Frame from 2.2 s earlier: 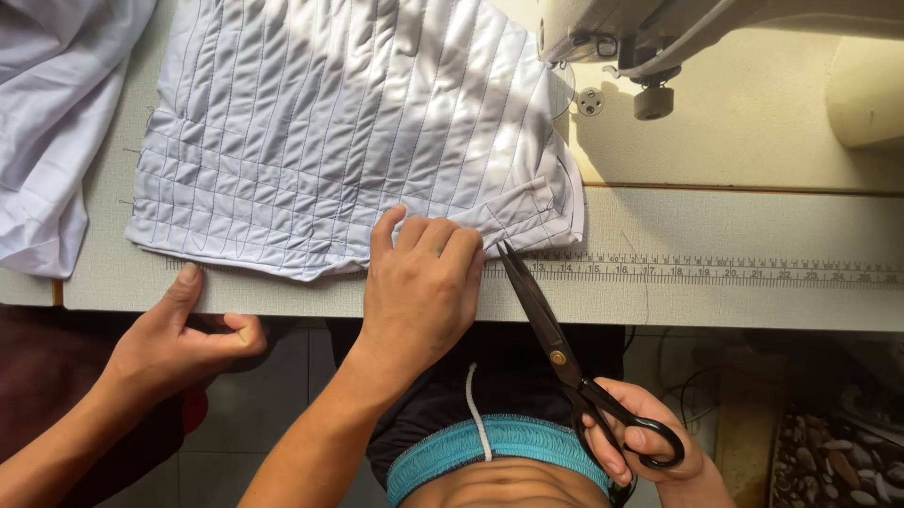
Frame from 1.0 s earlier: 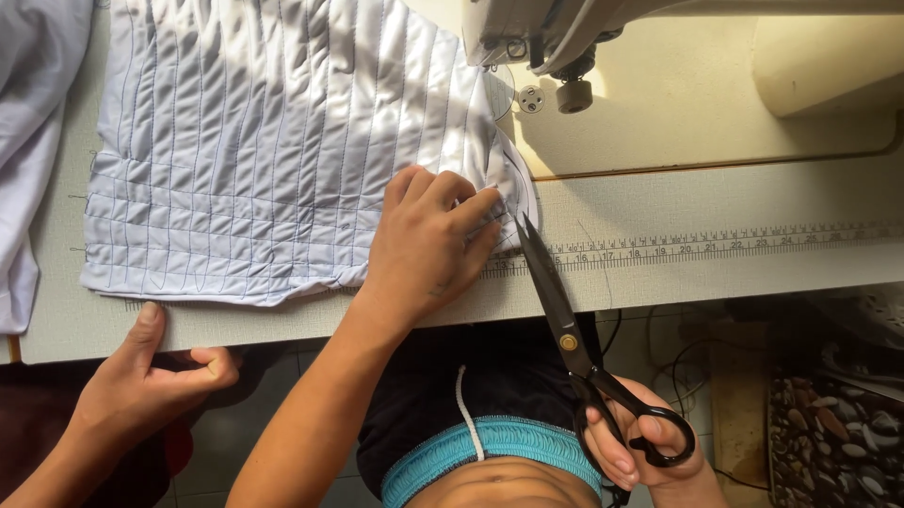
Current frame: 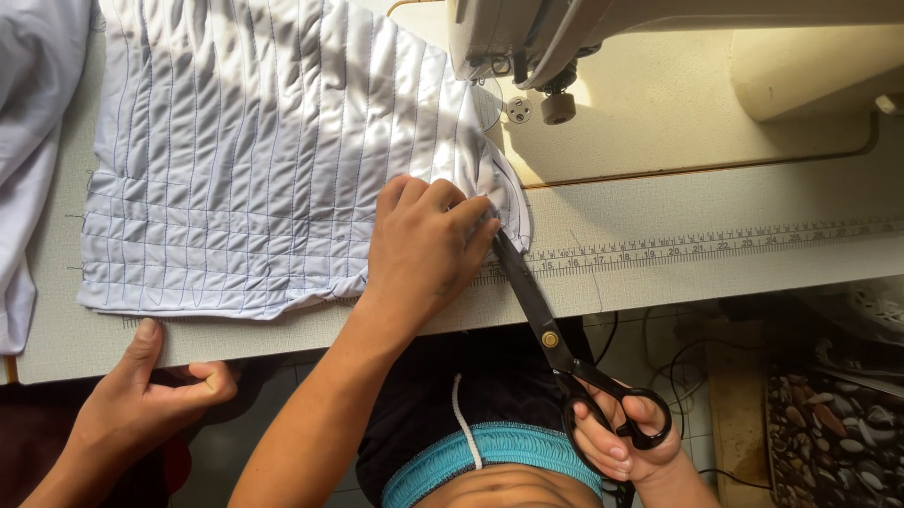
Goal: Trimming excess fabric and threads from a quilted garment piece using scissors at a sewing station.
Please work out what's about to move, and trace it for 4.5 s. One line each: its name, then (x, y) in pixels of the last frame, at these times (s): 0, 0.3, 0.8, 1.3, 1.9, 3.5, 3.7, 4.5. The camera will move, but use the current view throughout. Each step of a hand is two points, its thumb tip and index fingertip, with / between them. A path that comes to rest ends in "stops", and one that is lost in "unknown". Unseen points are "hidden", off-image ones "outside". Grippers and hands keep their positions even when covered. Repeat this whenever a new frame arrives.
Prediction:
black tailor scissors: (551, 340) (550, 344) (547, 359) (525, 330) (526, 333) (744, 297) stops
white quilted fabric piece: (292, 158) (295, 159) (294, 168) (296, 161) (297, 157) (659, 428) (577, 296) (487, 281)
left hand: (496, 223)/(482, 217) (477, 209)/(481, 224) (466, 204)/(452, 231) (466, 210)/(471, 196) (466, 208)/(472, 195) outside (258, 166)/(28, 340) (358, 249)/(317, 190)
right hand: (629, 400)/(579, 413) (626, 404)/(577, 416) (616, 417)/(567, 422) (592, 384)/(543, 391) (588, 395)/(544, 397) unknown

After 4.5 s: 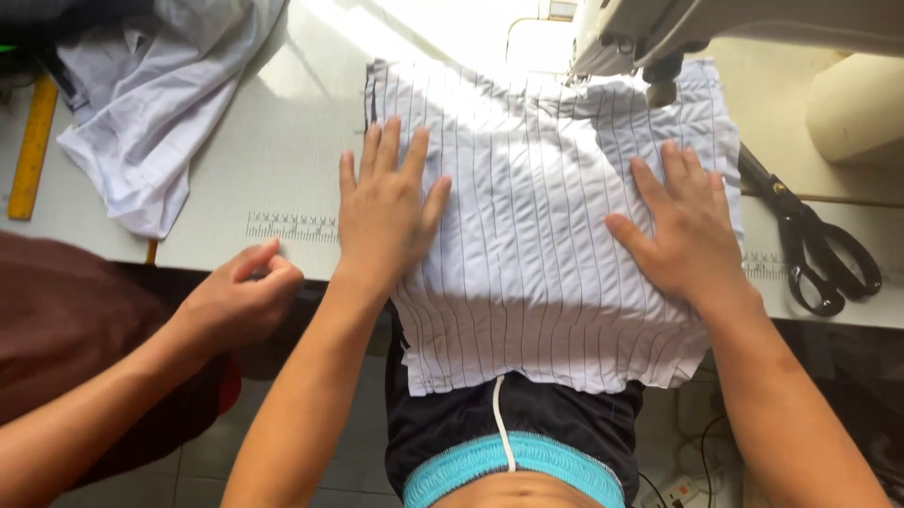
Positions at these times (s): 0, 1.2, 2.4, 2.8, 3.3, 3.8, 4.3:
black tailor scissors: (785, 202) (804, 190) (673, 146) (675, 144) (679, 149) (678, 138) (676, 138)
white quilted fabric piece: (548, 233) (532, 199) (522, 209) stops
left hand: (446, 181)/(423, 128) (522, 93)/(522, 86) (565, 91)/(550, 111) (570, 91)/(555, 105) (573, 85)/(556, 99) (576, 84)/(554, 104) (584, 116)/(567, 109)
right hand: (610, 216)/(636, 157) (862, 278)/(868, 239) (724, 249)/(735, 197) (721, 247)/(731, 196) (725, 255)/(738, 204) (720, 245)/(735, 198) (717, 235)/(727, 192)

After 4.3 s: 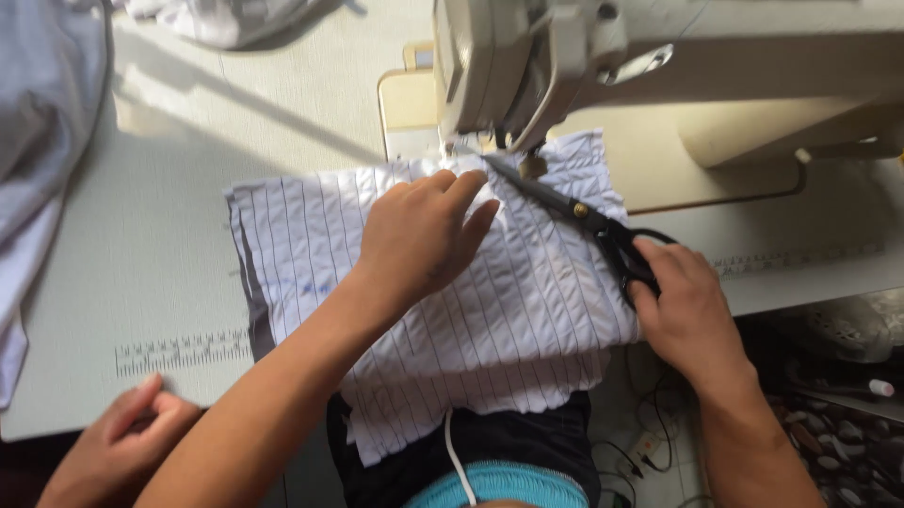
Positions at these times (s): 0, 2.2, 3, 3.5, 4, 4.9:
black tailor scissors: (582, 212) (631, 272) (537, 442) (508, 454) (517, 451) (476, 447)
white quilted fabric piece: (445, 303) (487, 263) (459, 290) stops
left hand: (488, 205)/(470, 196) (423, 197)/(407, 190) (382, 426)/(395, 430) (365, 472)/(371, 456) (372, 439)/(383, 443) (362, 448)/(371, 462)
right hand: (635, 285)/(638, 242) (683, 352)/(683, 303) outside/(571, 473) outside/(551, 488) outside/(560, 483) (535, 503)/(518, 480)

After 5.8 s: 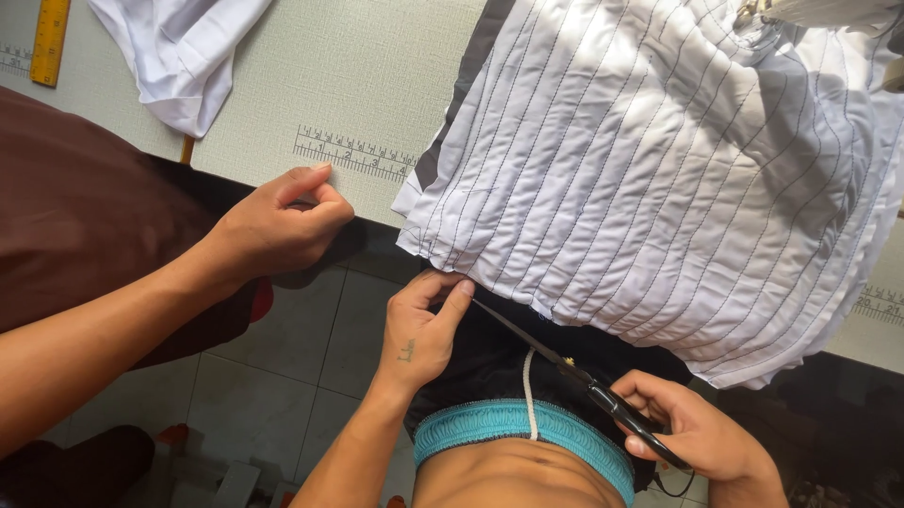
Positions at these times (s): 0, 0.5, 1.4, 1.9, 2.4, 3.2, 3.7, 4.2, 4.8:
black tailor scissors: (571, 368) (555, 352) (554, 347) (546, 345) (542, 329) (519, 332) (514, 329) (521, 329) (593, 367)
white quilted fabric piece: (661, 181) (661, 183) (655, 179) (652, 181) (648, 183) (641, 178) stops
left hand: (469, 286)/(473, 289) (460, 297)/(468, 306) (424, 262)/(426, 261) (431, 268)/(434, 264) (451, 294)/(452, 297) (406, 248)/(409, 245) (404, 249)/(409, 243) (396, 256)/(400, 258) (415, 249)/(417, 244)
right hand: (621, 445)/(607, 415) (599, 423)/(589, 400) (602, 424)/(591, 400) (595, 420)/(584, 398) (586, 410)/(576, 388) (569, 404)/(560, 384) (570, 404)/(558, 383) (569, 403)/(558, 380) (643, 450)/(625, 418)

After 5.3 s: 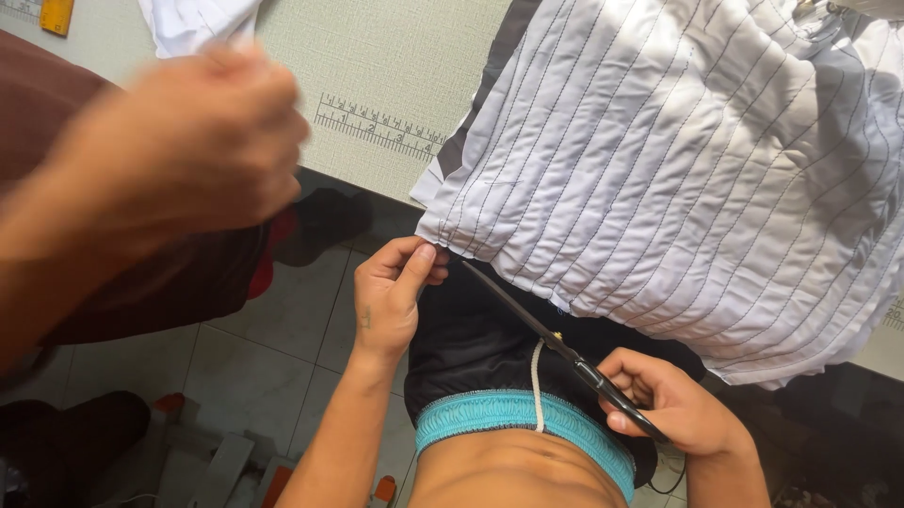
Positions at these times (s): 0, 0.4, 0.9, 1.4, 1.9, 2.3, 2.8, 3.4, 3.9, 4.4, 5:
black tailor scissors: (558, 344) (530, 329) (537, 319) (638, 407) (650, 391) (644, 385) (636, 378) (626, 366) (665, 396) (664, 398) (684, 416)
left hand: (429, 249)/(440, 249) (431, 253)/(438, 260) (422, 253)/(428, 262) (518, 307)/(522, 290) (550, 303)/(547, 312) (542, 308)/(542, 313) (543, 308)/(543, 317) (542, 311)/(543, 325) (552, 323)/(544, 298) (567, 313)/(577, 329) (602, 319)/(601, 313)
right hand: (604, 422)/(598, 399) (570, 402)/(570, 381) (579, 396)/(575, 368) (689, 486)/(675, 460) (707, 474)/(688, 442) (700, 465)/(684, 436) (686, 451)/(675, 428) (679, 438)/(666, 412) (722, 471)/(705, 447) (719, 475)/(703, 449) (742, 500)/(723, 471)

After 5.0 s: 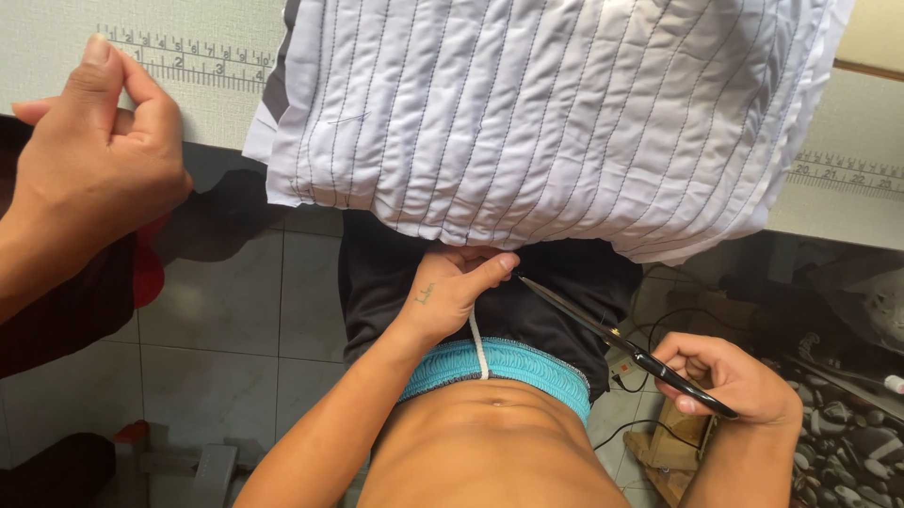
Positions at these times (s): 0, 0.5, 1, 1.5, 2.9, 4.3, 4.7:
black tailor scissors: (616, 339) (604, 326) (601, 316) (596, 311) (595, 313) (603, 288) (610, 293)
left hand: (513, 260)/(515, 254) (496, 256)/(503, 254) (504, 251)/(502, 263) (499, 253)/(503, 252) (493, 258)/(490, 274) (499, 269)/(489, 289) (472, 279)/(473, 291)
right hand: (674, 407)/(657, 382) (657, 390)/(646, 370) (653, 381)/(641, 361) (651, 376)/(638, 355) (653, 378)/(639, 356) (673, 338)/(651, 317) (682, 343)/(660, 324)

